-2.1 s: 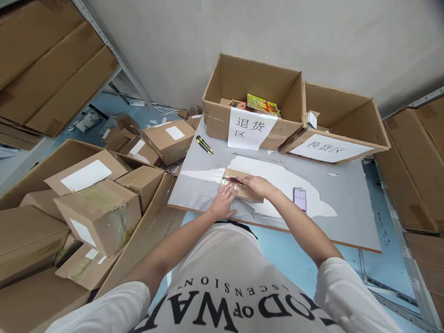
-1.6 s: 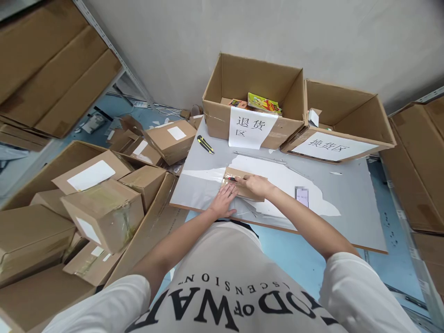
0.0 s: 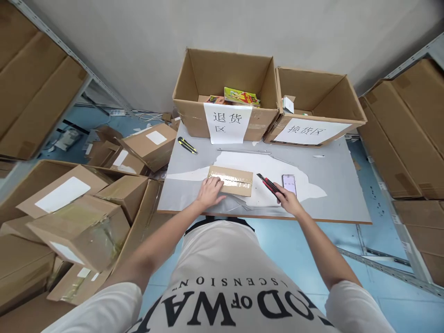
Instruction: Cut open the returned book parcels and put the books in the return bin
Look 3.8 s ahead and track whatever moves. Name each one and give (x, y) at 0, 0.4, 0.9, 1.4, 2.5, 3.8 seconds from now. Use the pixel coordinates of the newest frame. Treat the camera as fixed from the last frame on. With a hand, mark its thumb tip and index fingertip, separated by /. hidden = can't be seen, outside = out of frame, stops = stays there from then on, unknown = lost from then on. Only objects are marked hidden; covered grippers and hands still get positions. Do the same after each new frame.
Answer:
red and black utility knife: (271, 187) (261, 193) (261, 191) (262, 194) (276, 201) (247, 156)
left hand: (225, 197)/(226, 182) (226, 196)/(224, 168) (226, 197)/(223, 168) (226, 195)/(224, 169) (221, 177)/(220, 164) (218, 199)/(216, 198)
right hand: (277, 192)/(274, 183) (264, 198)/(266, 189) (264, 196)/(266, 187) (264, 197)/(265, 188) (278, 204)/(275, 202) (244, 154)/(246, 156)

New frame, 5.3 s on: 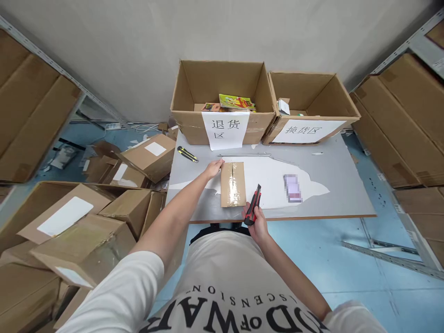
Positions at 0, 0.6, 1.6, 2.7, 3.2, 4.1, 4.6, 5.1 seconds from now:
red and black utility knife: (253, 205) (255, 172) (269, 183) (266, 195) (267, 207) (264, 194) (263, 194) (259, 205)
right hand: (255, 206)/(254, 204) (257, 169)/(257, 170) (267, 183)/(266, 182) (267, 198)/(266, 200) (267, 209)/(266, 211) (266, 203)/(268, 194) (264, 201)/(267, 193) (239, 187)/(236, 174)

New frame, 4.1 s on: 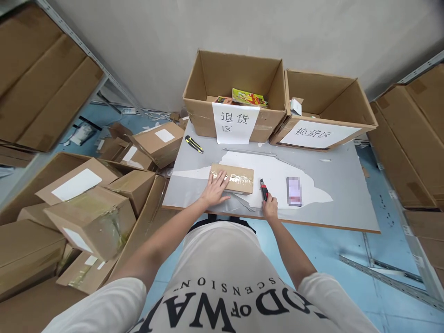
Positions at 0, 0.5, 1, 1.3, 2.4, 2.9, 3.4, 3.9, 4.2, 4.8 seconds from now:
left hand: (230, 198)/(230, 178) (228, 204)/(229, 185) (230, 210)/(229, 186) unknown
right hand: (265, 202)/(269, 194) (263, 200)/(268, 193) (240, 182)/(239, 169) (242, 178)/(239, 170) (214, 169)/(213, 166) (237, 154)/(242, 154) (237, 175)/(228, 172) (236, 194)/(226, 187) (234, 203)/(227, 192) (241, 185)/(235, 183)

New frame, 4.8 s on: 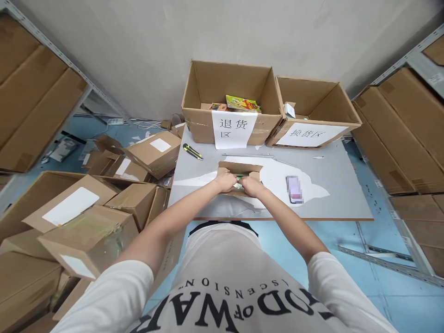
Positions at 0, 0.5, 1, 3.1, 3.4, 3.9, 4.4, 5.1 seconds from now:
small cardboard parcel box: (239, 179) (240, 182) (238, 182) (232, 177) (232, 177) (234, 174) (248, 187) (248, 187)
yellow-green children's book: (239, 181) (239, 181) (239, 181) (223, 177) (222, 171) (230, 166) (258, 166) (281, 178)
translucent plastic wrapping sheet: hidden hidden hidden (225, 179) (225, 175) (236, 172) (258, 176) (268, 188)
left hand: (234, 189)/(233, 186) (230, 195)/(221, 174) (228, 202)/(216, 172) (232, 197)/(216, 173) (231, 197)/(215, 173) (230, 192)/(225, 173) (235, 172)/(232, 168) (244, 177)/(243, 170)
right hand: (246, 189)/(240, 187) (246, 195)/(257, 179) (246, 200)/(260, 176) (229, 180)/(234, 181) (235, 179)/(236, 178) (245, 187)/(246, 180) (264, 210)/(258, 213) (259, 187)/(254, 176)

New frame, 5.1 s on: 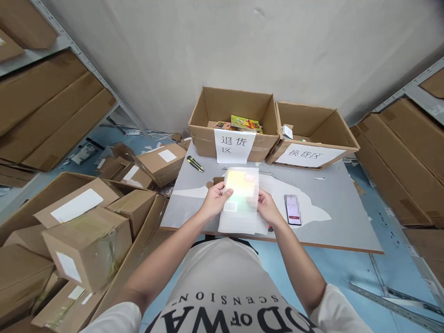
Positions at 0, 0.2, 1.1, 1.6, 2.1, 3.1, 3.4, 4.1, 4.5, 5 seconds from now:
yellow-green children's book: (240, 191) (242, 193) (253, 185) (242, 187) (239, 188) (239, 191) (233, 196) (233, 193) (241, 189) (236, 184)
translucent plastic wrapping sheet: (242, 201) (238, 205) (193, 190) (174, 196) stops
left hand: (234, 190)/(235, 184) (232, 190)/(234, 188) (233, 194)/(235, 181) (237, 195)/(243, 190) (228, 192)/(231, 185) (233, 201)/(233, 185) (233, 203)/(237, 191) (225, 196)/(226, 191) (226, 192)/(225, 184) (235, 199)/(238, 190)
right hand: (247, 202)/(245, 191) (252, 199)/(250, 193) (261, 194)/(259, 187) (245, 200)/(243, 189) (251, 196)/(250, 192) (248, 200)/(248, 195) (237, 207)/(236, 194) (247, 202)/(246, 199) (252, 200)/(251, 197) (236, 207)/(232, 199)

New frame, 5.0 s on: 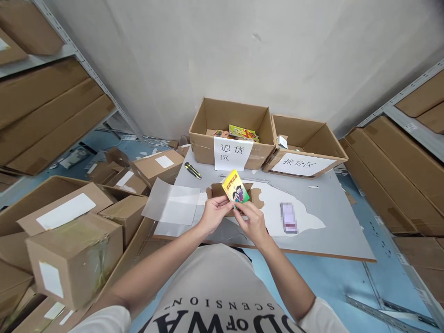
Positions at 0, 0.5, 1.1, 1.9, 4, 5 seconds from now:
small cardboard parcel box: (233, 197) (233, 197) (233, 197) (233, 197) (136, 136) hidden
yellow-green children's book: (235, 190) (237, 197) (245, 171) (247, 138) hidden hidden
translucent plastic wrapping sheet: (171, 203) (171, 203) (171, 203) (171, 203) (186, 119) hidden
left hand: (235, 204)/(237, 196) (228, 199)/(230, 195) (224, 194)/(224, 192) (204, 204)/(202, 203) (94, 148)/(127, 149) outside
right hand: (236, 213)/(231, 205) (250, 206)/(243, 203) (256, 178)/(253, 176) (255, 135)/(256, 133) (189, 142)/(177, 144) (91, 197)/(85, 188)

